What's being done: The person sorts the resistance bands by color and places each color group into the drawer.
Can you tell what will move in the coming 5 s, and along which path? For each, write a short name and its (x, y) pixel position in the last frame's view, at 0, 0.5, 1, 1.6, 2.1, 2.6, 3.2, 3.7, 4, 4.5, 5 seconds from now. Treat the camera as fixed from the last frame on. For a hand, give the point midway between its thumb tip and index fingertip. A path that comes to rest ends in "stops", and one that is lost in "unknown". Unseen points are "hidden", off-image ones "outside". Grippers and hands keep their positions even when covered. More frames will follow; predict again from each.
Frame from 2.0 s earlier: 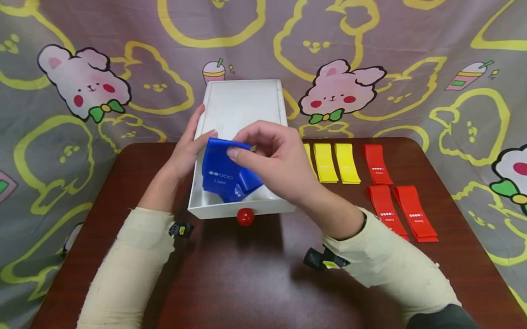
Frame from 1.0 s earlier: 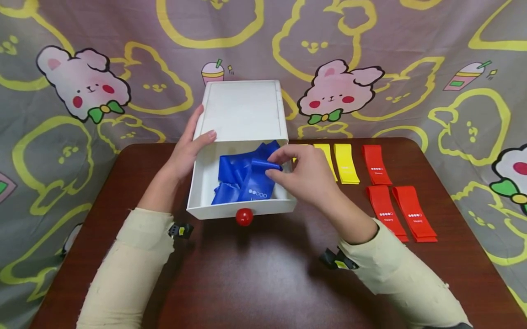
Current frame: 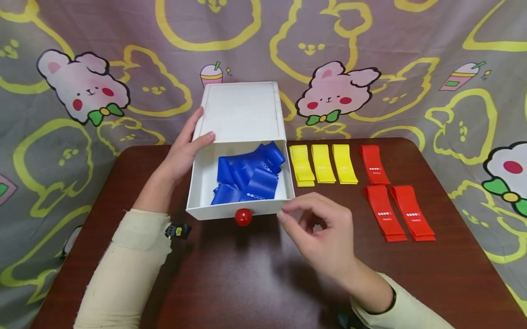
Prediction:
white top drawer with red knob: (240, 186) (240, 186) (241, 187) (240, 186) (239, 180) (239, 170) (240, 158) (241, 154) stops
right hand: (280, 212) (255, 228) (246, 224) (244, 222) (242, 211) (242, 188) (241, 166) (242, 158) (244, 159) (249, 174) (242, 176)

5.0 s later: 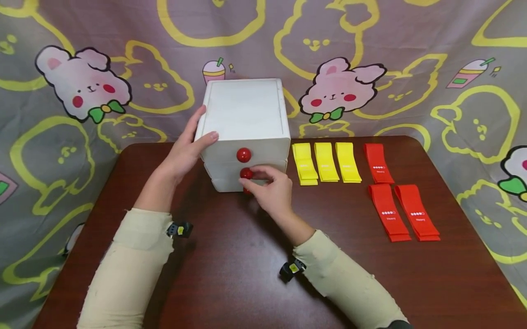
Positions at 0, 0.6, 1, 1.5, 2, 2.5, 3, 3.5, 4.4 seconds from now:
white middle drawer with red knob: (245, 172) (246, 175) (245, 180) (245, 187) (246, 194) stops
right hand: (245, 175) (245, 183) (245, 195) (246, 213) (248, 230) (272, 249) (311, 233) (340, 201) (377, 187)

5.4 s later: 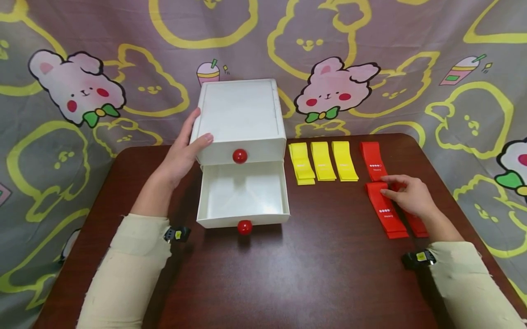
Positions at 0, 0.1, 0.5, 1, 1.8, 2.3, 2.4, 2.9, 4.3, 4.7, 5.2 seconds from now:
red resistance band: (385, 210) (386, 210) (387, 212) (387, 211) (370, 193) (363, 169) (358, 167) (323, 164) (240, 189) (245, 193) (253, 193)
right hand: (384, 185) (383, 185) (385, 190) (392, 192) (389, 182) (385, 162) (382, 158) (354, 148) (249, 178) (252, 180) (265, 176)

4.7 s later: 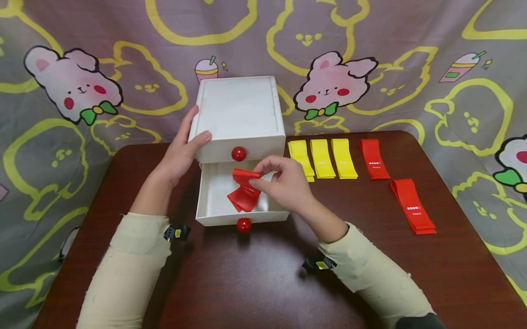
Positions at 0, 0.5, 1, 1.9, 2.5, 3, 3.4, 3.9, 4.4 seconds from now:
red resistance band: (245, 189) (254, 189) (256, 189) stops
right hand: (252, 176) (265, 172) (268, 169) (283, 167) (319, 166) (355, 165) (377, 161) (397, 163) (406, 172)

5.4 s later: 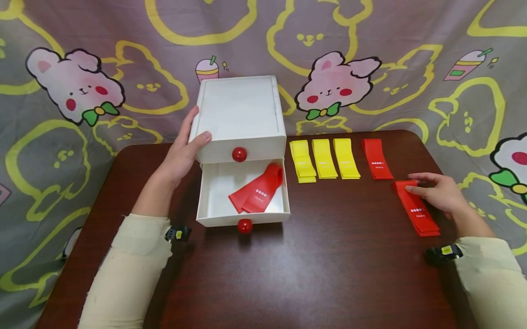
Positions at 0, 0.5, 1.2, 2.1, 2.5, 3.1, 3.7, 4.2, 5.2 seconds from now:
red resistance band: (417, 208) (418, 210) (415, 201) (385, 177) (358, 166) (317, 154) (271, 177) (235, 194) (251, 195)
right hand: (409, 181) (413, 185) (428, 183) (406, 162) (383, 150) (341, 137) (280, 159) (241, 181) (257, 173)

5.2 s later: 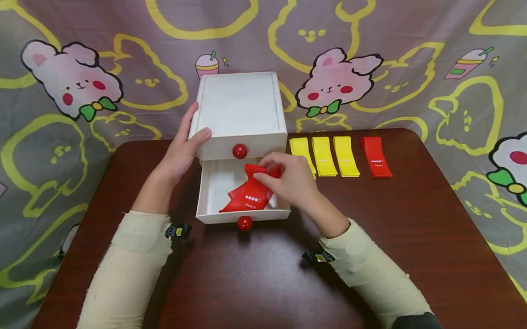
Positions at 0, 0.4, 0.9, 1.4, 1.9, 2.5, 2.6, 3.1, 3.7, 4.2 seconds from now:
right hand: (257, 170) (267, 169) (277, 168) (319, 156) (360, 136) (375, 130) (375, 130) (376, 135) (379, 138) (377, 140)

